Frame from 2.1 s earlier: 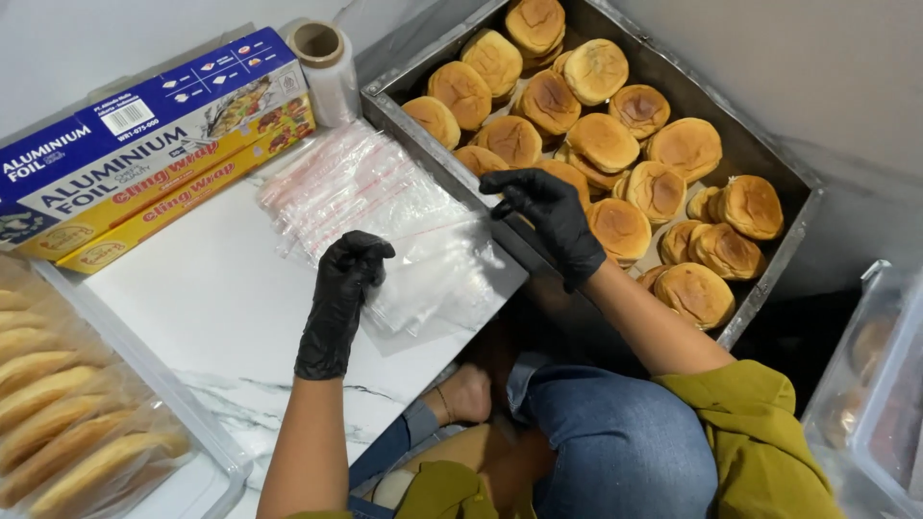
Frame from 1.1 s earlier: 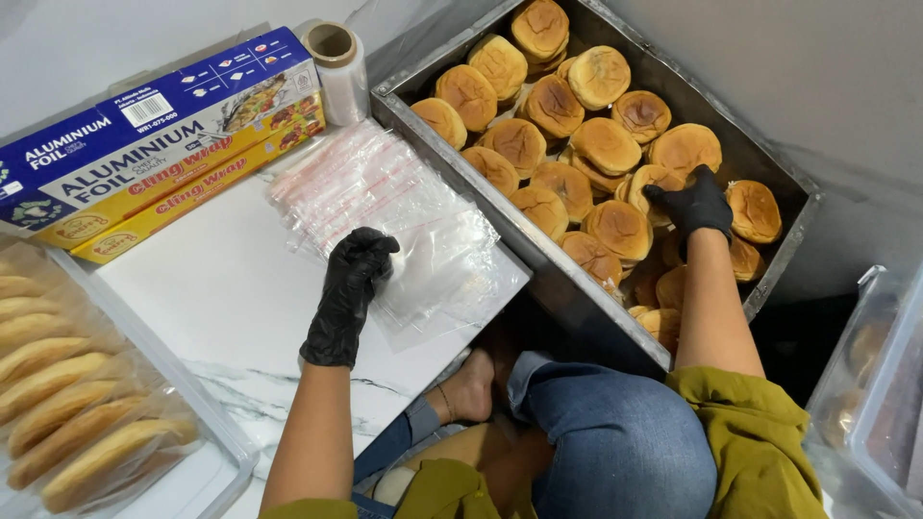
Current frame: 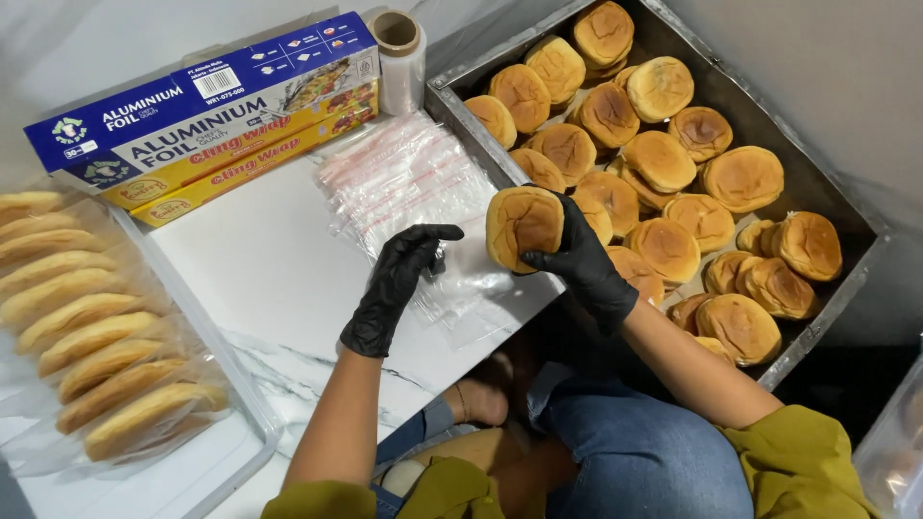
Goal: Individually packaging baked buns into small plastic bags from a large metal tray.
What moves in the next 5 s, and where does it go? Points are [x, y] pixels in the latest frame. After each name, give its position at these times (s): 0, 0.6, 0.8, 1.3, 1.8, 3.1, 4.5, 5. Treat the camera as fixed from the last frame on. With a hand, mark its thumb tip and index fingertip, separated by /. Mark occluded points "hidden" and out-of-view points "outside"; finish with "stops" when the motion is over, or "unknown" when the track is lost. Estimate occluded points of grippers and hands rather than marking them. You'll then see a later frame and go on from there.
clear plastic zip bag: [473, 285] [478, 303] [483, 308] [484, 311] [481, 312] [485, 314] [477, 315] [476, 313]
round golden baked bun: [525, 229] [482, 239] [483, 237] [486, 238] [487, 240] [494, 250] [487, 247] [486, 248]
left hand: [436, 241]/[452, 231] [473, 255]/[462, 255] [492, 261]/[464, 256] [484, 251]/[463, 260] [473, 244]/[463, 255] [495, 266]/[465, 263] [485, 252]/[464, 257] [481, 247]/[468, 250]
right hand: [516, 257]/[540, 183] [474, 280]/[489, 204] [469, 285]/[487, 207] [469, 278]/[489, 207] [475, 264]/[495, 203] [497, 249]/[498, 222] [472, 284]/[497, 200] [477, 272]/[486, 206]

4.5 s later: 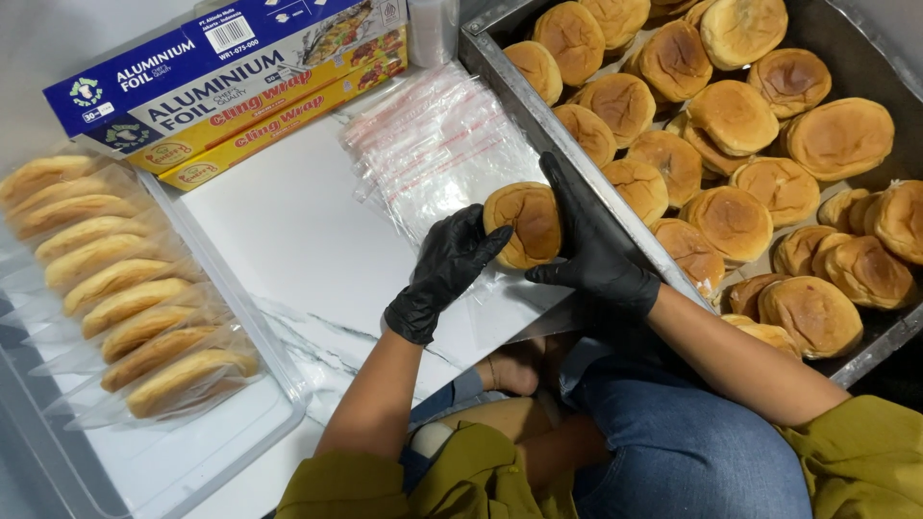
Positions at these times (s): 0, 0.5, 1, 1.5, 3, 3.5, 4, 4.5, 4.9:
clear plastic zip bag: [509, 293] [508, 290] [519, 274] [510, 291] [501, 285] [502, 287] [501, 289] [504, 289] [508, 285]
round golden baked bun: [522, 225] [520, 226] [539, 211] [525, 229] [504, 215] [507, 218] [512, 221] [511, 223] [536, 224]
left hand: [521, 225]/[498, 228] [517, 219]/[502, 220] [477, 207]/[500, 223] [513, 233]/[500, 229] [486, 207]/[480, 212] [492, 214]/[484, 218] [497, 216]/[487, 221] [497, 217]/[489, 223] [495, 219]/[497, 207]
right hand: [505, 259]/[537, 165] [510, 247]/[524, 172] [540, 228]/[544, 192] [536, 228]/[541, 177] [520, 255]/[501, 215] [535, 246]/[521, 167] [541, 246]/[502, 191] [545, 229]/[516, 184] [551, 237]/[538, 193]

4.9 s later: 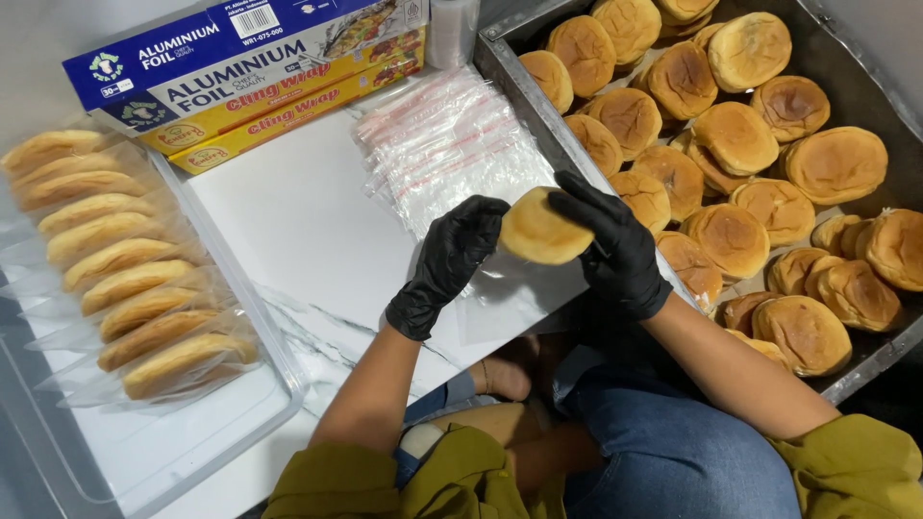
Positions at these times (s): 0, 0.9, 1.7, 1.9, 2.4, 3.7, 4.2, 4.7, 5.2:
clear plastic zip bag: [513, 285] [540, 283] [537, 293] [537, 293] [526, 288] [564, 304] [559, 299] [536, 295] [536, 236]
round golden baked bun: [547, 226] [597, 165] [561, 214] [561, 219] [554, 222] [559, 216] [561, 249] [543, 269] [573, 200]
left hand: [504, 219]/[507, 208] [529, 268]/[527, 243] [526, 245]/[526, 234] [517, 234]/[512, 222] [496, 226]/[491, 207] [512, 242]/[511, 232] [517, 240]/[515, 219] [514, 232]/[515, 226] [449, 165]/[523, 175]
right hand: [561, 239]/[550, 196] [603, 189]/[626, 160] [577, 221]/[579, 162] [572, 229]/[568, 178] [554, 282]/[562, 180] [567, 229]/[581, 190] [566, 243]/[565, 225] [548, 259]/[547, 251] [602, 178]/[604, 173]

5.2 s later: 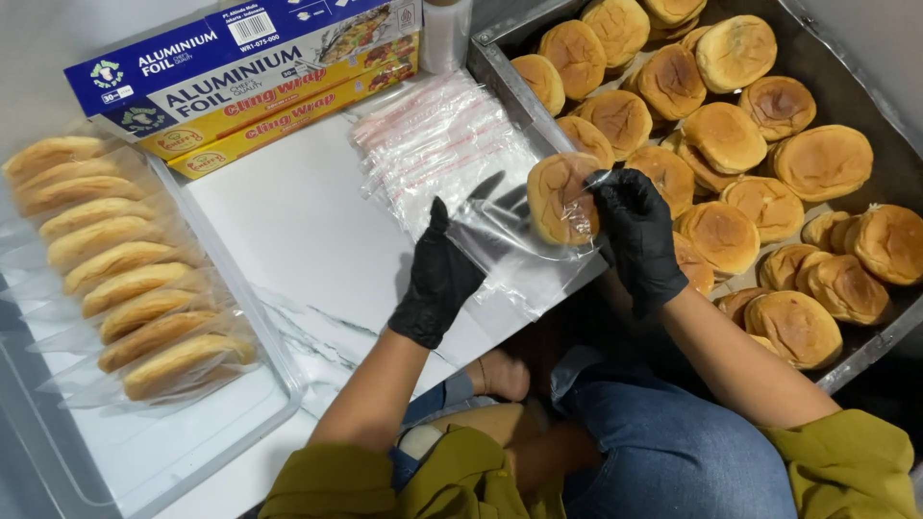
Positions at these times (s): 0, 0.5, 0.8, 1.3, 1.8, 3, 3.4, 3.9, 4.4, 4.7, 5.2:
clear plastic zip bag: [531, 235] [529, 225] [532, 229] [535, 221] [540, 216] [539, 223] [534, 227] [539, 233] [549, 201] [550, 208] [548, 211]
round golden baked bun: [567, 199] [548, 206] [546, 209] [535, 219] [527, 212] [521, 224] [510, 233] [513, 237] [514, 211] [512, 218] [507, 225]
left hand: [445, 166]/[517, 175] [484, 212]/[511, 199] [489, 211]/[507, 202] [494, 204]/[508, 195] [494, 265]/[496, 237] [495, 225]/[509, 196] [499, 208]/[519, 177] [495, 232]/[510, 215] [503, 212]/[509, 184] [504, 220]/[510, 193] [507, 224]/[509, 198]
right hand: [595, 177]/[596, 173] [585, 199]/[596, 170] [574, 201]/[591, 179] [571, 194]/[584, 186] [613, 167]/[606, 172] [571, 228]/[577, 189] [572, 229]/[569, 211] [559, 226]/[565, 204] [570, 217]/[567, 189] [568, 233]/[561, 206] [565, 230]/[556, 212]

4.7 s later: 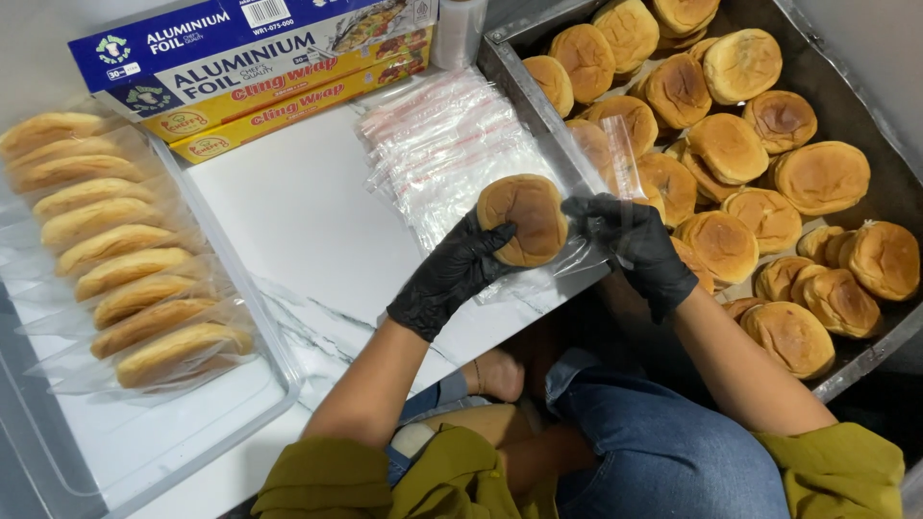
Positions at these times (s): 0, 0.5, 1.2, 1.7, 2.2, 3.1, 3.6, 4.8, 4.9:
clear plastic zip bag: [560, 211] [557, 214] [528, 184] [529, 182] [558, 190] [543, 207] stops
round golden baked bun: [521, 219] [515, 226] [492, 204] [488, 201] [519, 219] [538, 231] [532, 231] [535, 213] [535, 214]
left hand: [513, 221]/[520, 194] [515, 225]/[518, 199] [488, 204]/[487, 177] [481, 202]/[483, 177] [518, 217]/[519, 190] [506, 211]/[503, 166] [494, 199]/[509, 182] [506, 204]/[500, 180] [508, 199]/[501, 179]
right hand: [576, 236]/[570, 209] [573, 234]/[564, 215] [571, 208]/[587, 200] [596, 218]/[598, 183] [541, 232]/[549, 209] [559, 218]/[577, 215] [547, 224]/[565, 213] [598, 199]/[600, 201] [595, 198]/[595, 199]

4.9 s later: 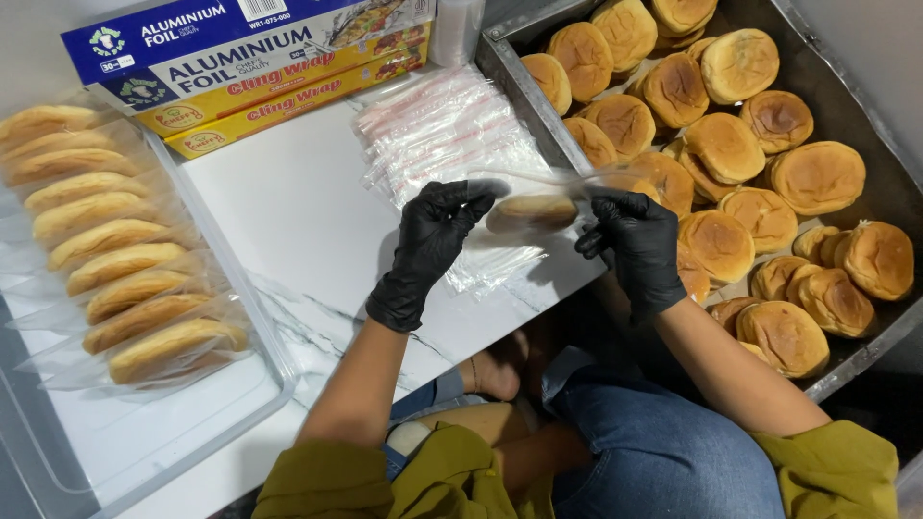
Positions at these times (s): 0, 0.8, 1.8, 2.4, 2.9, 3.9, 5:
clear plastic zip bag: [537, 202] [536, 186] [529, 196] [531, 202] [537, 205] [544, 213] [516, 249]
round golden baked bun: [532, 213] [533, 193] [528, 203] [527, 207] [534, 208] [530, 218] [506, 253]
left hand: [505, 198]/[498, 178] [481, 186]/[485, 174] [480, 189]/[480, 191] [473, 191]/[465, 182] [528, 227]/[522, 183] [512, 220]/[521, 201] [504, 253]/[502, 221]
right hand: [592, 198]/[592, 199] [599, 190]/[600, 188] [590, 195]/[592, 199] [576, 197]/[591, 212] [578, 201]/[594, 212] [569, 213]/[596, 151] [554, 233]/[555, 202]

